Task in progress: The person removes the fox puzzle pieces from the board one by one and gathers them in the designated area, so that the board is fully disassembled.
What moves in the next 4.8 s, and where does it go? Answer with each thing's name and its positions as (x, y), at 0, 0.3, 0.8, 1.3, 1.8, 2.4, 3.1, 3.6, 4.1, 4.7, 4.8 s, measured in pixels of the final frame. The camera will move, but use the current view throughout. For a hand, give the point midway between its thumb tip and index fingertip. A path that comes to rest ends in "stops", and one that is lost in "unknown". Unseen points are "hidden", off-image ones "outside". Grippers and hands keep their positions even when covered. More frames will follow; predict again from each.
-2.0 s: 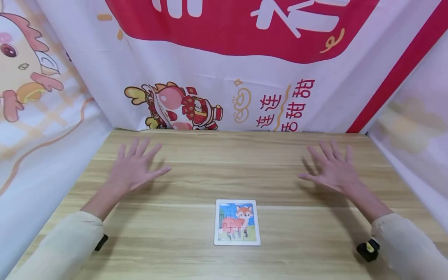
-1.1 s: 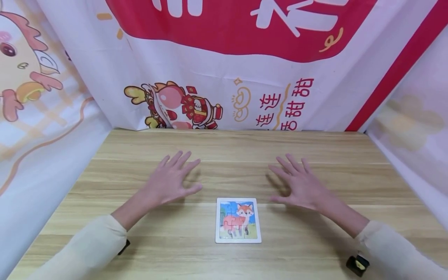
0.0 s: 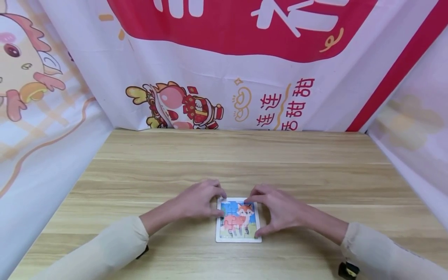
blue and green corner puzzle piece: (226, 207) (226, 207) (226, 207) (226, 207) (226, 207) (226, 207) (226, 207) (226, 200) (223, 192) (214, 157) (215, 152)
left hand: (222, 206) (223, 210) (222, 204) (222, 204) (222, 204) (222, 204) (222, 204) (222, 202) (220, 186) (209, 152) (210, 148)

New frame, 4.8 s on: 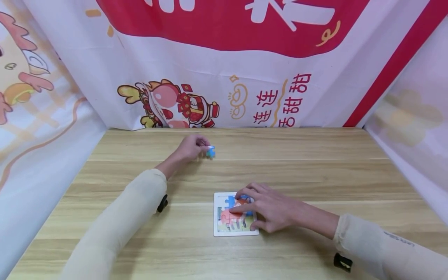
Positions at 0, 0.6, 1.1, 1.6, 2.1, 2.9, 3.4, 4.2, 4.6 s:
left hand: (206, 147) (205, 144) (206, 146) (208, 147) (218, 171) (227, 198) (225, 202) stops

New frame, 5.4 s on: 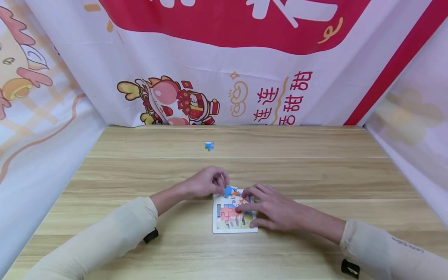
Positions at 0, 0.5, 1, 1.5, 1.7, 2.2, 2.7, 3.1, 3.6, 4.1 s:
blue puzzle piece with fox ear: (231, 191) (225, 172) (225, 156) (226, 147) stops
left hand: (223, 189) (218, 168) (219, 151) (220, 144) (220, 143) (221, 144) (222, 145) (221, 140) (221, 153) (228, 198)
right hand: (238, 217) (238, 217) (238, 218) (238, 217) (238, 217) (238, 217) (238, 218) (238, 217) (239, 217) (246, 207)

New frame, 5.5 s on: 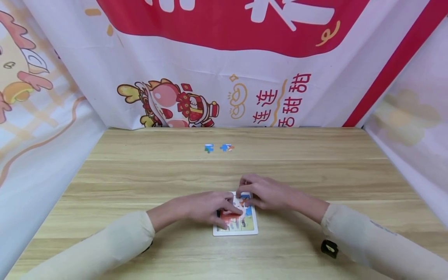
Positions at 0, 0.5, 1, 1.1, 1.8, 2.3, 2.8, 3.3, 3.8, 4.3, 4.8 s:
corner puzzle piece with fox face: (245, 200) (244, 198) (243, 199) (243, 199) (246, 195) (247, 183) (248, 166) (248, 155) (243, 147) stops
right hand: (237, 200) (235, 200) (236, 199) (237, 200) (240, 194) (241, 179) (245, 161) (247, 150) (242, 143) (241, 145) (239, 147)

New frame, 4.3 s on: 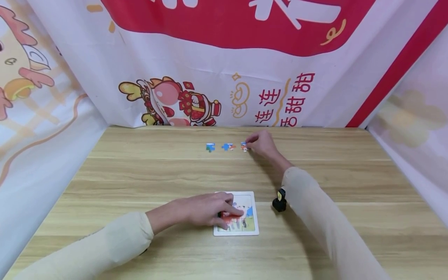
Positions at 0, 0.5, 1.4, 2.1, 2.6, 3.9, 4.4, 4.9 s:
left hand: (233, 220) (233, 220) (232, 219) (221, 213) (221, 213) (219, 210) (218, 209) (215, 206)
right hand: (242, 144) (240, 147) (245, 160) (238, 200) (233, 216) (233, 222) stops

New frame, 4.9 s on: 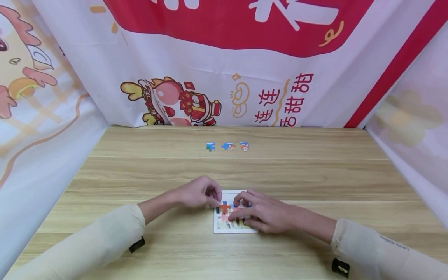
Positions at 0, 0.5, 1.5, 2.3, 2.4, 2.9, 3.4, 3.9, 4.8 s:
orange and green edge puzzle piece: (223, 208) (217, 188) (211, 161) stops
left hand: (215, 204) (210, 185) (206, 157) (208, 156) (208, 156) (210, 156) (218, 170) (226, 184) (231, 207)
right hand: (233, 220) (233, 220) (233, 219) (233, 219) (233, 219) (234, 219) (239, 222) (243, 229) (243, 230)

